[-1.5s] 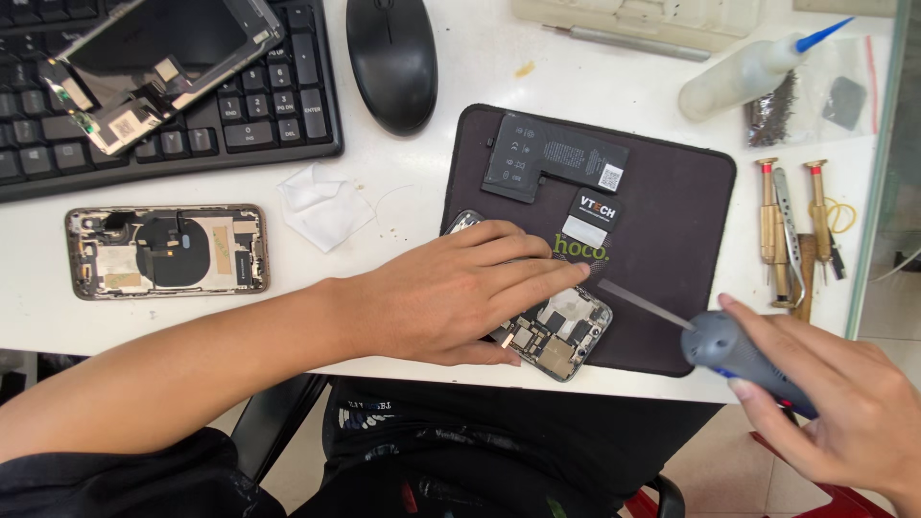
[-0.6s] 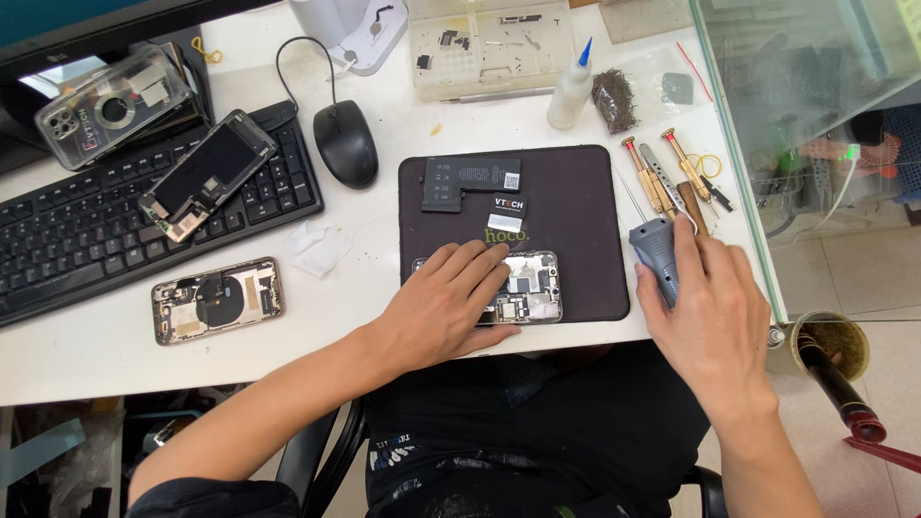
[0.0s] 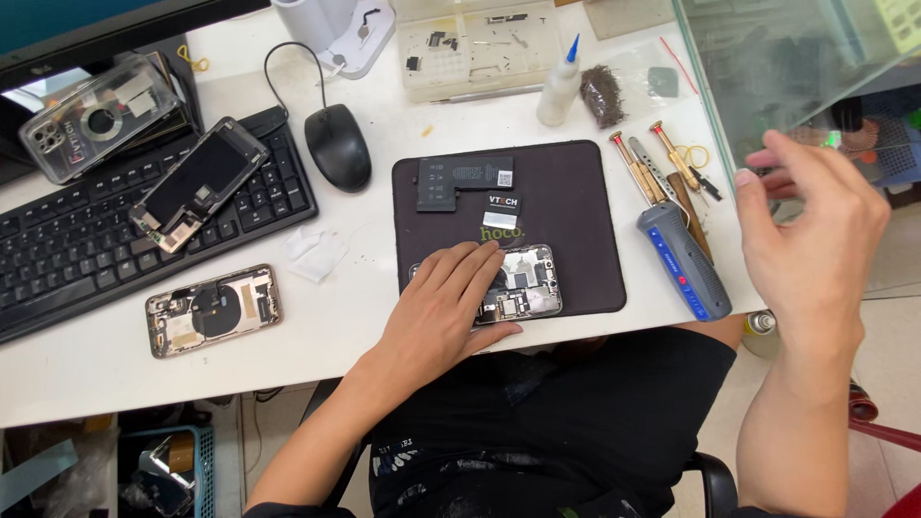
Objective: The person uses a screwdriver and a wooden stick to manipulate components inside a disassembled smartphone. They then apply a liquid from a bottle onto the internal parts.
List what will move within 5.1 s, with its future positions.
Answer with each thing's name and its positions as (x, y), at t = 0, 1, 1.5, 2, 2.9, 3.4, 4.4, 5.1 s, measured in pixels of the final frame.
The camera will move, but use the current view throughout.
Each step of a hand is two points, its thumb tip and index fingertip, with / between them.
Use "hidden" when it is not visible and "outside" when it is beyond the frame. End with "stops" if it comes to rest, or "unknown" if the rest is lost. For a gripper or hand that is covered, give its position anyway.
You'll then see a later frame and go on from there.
wooden-handled scraper: (689, 211) (695, 224) (633, 242) (592, 230) (589, 233) (588, 228) stops
opened dark green smartphone with logic board: (486, 286) (477, 294) (470, 269) (464, 254) (457, 256) stops
left hand: (517, 328)/(493, 254) (497, 336)/(472, 257) (488, 314)/(466, 234) (482, 294)/(463, 221) (477, 297)/(459, 225) (475, 296)/(457, 223) stops
right hand: (743, 169)/(765, 132) (693, 247)/(706, 242) (582, 237)/(589, 216) (524, 205)/(587, 148) (514, 214)/(564, 160) stops

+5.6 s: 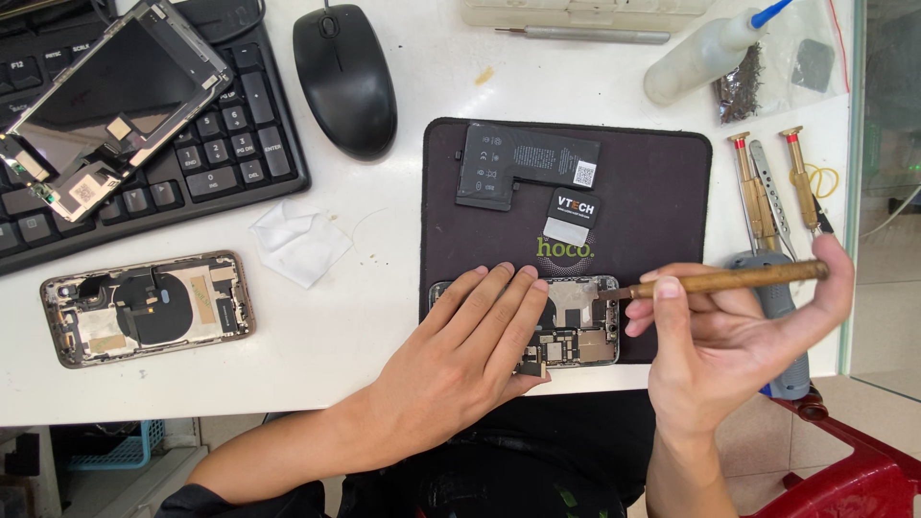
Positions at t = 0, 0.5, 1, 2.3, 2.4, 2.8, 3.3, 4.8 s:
wooden-handled scraper: (715, 281) (714, 323) (709, 318) (706, 301) (705, 301) (706, 300) (704, 300) (678, 248)
right hand: (670, 274)/(817, 242) (663, 308)/(807, 299) (655, 301)/(788, 290) (650, 292)/(776, 269) (647, 292)/(774, 267) (660, 290)/(790, 258) (647, 292)/(773, 267) (642, 264)/(731, 180)

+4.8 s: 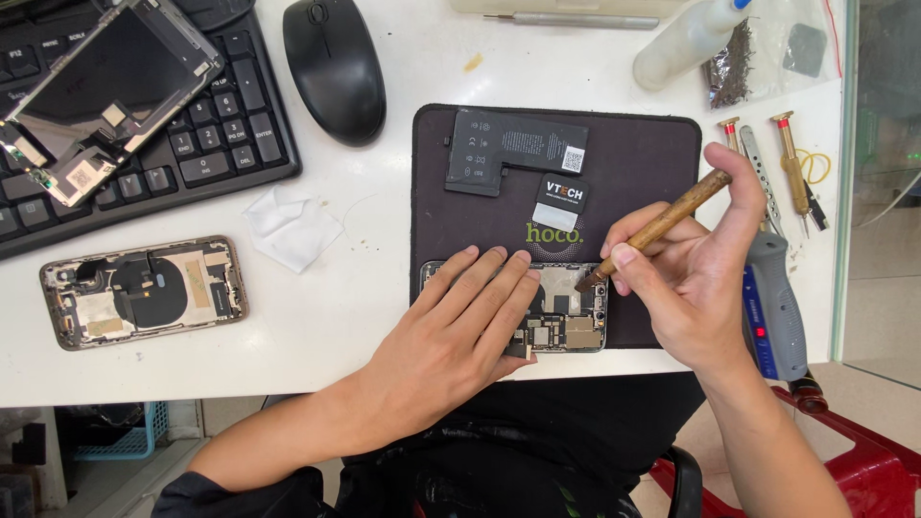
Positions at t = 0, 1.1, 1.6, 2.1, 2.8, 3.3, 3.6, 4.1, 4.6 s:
wooden-handled scraper: (656, 227) (634, 234) (634, 236) (637, 230) (636, 233) (687, 213) (854, 228) (841, 268) (698, 259)
opened dark green smartphone with logic board: (514, 307) (513, 306) (517, 307) (518, 306) (518, 308) (527, 334) (509, 369) (558, 371) (537, 336)
left hand: (524, 362)/(530, 273) (527, 362)/(530, 274) (530, 367)/(533, 273) (532, 363)/(532, 272) (530, 365)/(532, 275) (537, 387)/(535, 285) (480, 365)/(527, 352) (546, 426)/(525, 323) (547, 383)/(559, 291)
right hand: (622, 244)/(707, 159) (604, 259)/(664, 165) (602, 267)/(654, 170) (609, 252)/(670, 160) (604, 257)/(662, 160) (675, 225)/(742, 134) (852, 243)/outside (803, 281)/outside (641, 275)/(765, 200)

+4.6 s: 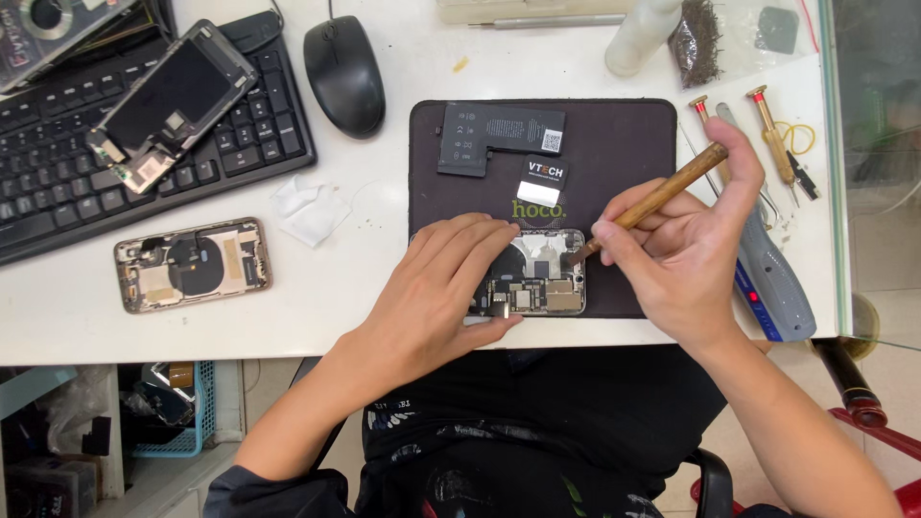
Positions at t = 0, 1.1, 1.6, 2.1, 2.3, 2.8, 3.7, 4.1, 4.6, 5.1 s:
wooden-handled scraper: (653, 200) (696, 206) (687, 203) (675, 215) (637, 215) (631, 259) (681, 223) (634, 223) (634, 240) (630, 240)
opened dark green smartphone with logic board: (501, 272) (524, 276) (518, 277) (516, 276) (516, 276) (530, 287) (517, 267) (507, 248) (503, 240) (503, 238)
left hand: (516, 320)/(515, 225) (543, 280)/(556, 278) (547, 273)/(552, 270) (548, 271)/(550, 269) (549, 269)/(549, 269) (551, 249)/(551, 234) (514, 328)/(573, 242) (498, 313)/(560, 237) (496, 309)/(552, 227) (496, 308)/(551, 229)
right hand: (605, 223)/(705, 136) (644, 224)/(758, 141) (636, 226)/(744, 143) (651, 228)/(684, 139) (616, 233)/(590, 222) (601, 265)/(593, 258) (681, 209)/(640, 220) (596, 243)/(697, 155) (590, 250)/(667, 192) (587, 248)/(655, 203)

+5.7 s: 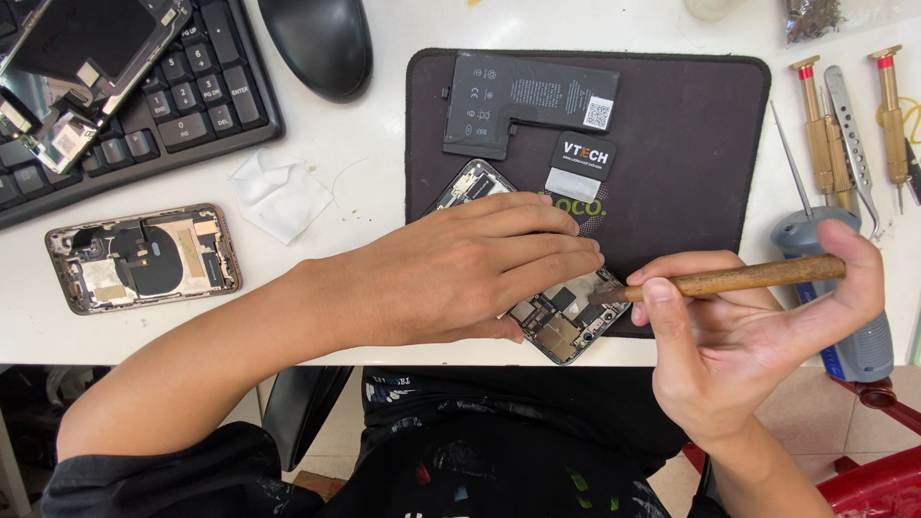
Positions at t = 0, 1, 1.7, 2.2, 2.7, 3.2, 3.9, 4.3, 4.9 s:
right hand: (661, 269)/(803, 222) (657, 266)/(784, 234) (669, 263)/(812, 228) (668, 265)/(803, 230) (657, 265)/(792, 234) (665, 261)/(805, 229) (663, 260)/(798, 228) (661, 267)/(794, 237) (661, 268)/(802, 241)

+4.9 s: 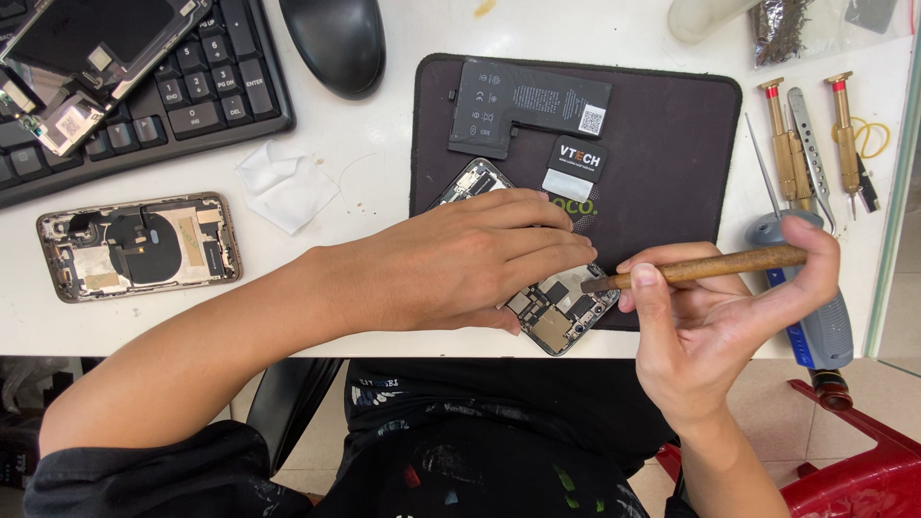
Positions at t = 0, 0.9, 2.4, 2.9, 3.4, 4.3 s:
right hand: (648, 259)/(769, 232) (650, 251)/(771, 229) (651, 251)/(770, 234) (649, 246)/(769, 223) (651, 248)/(773, 217) (643, 248)/(758, 216)

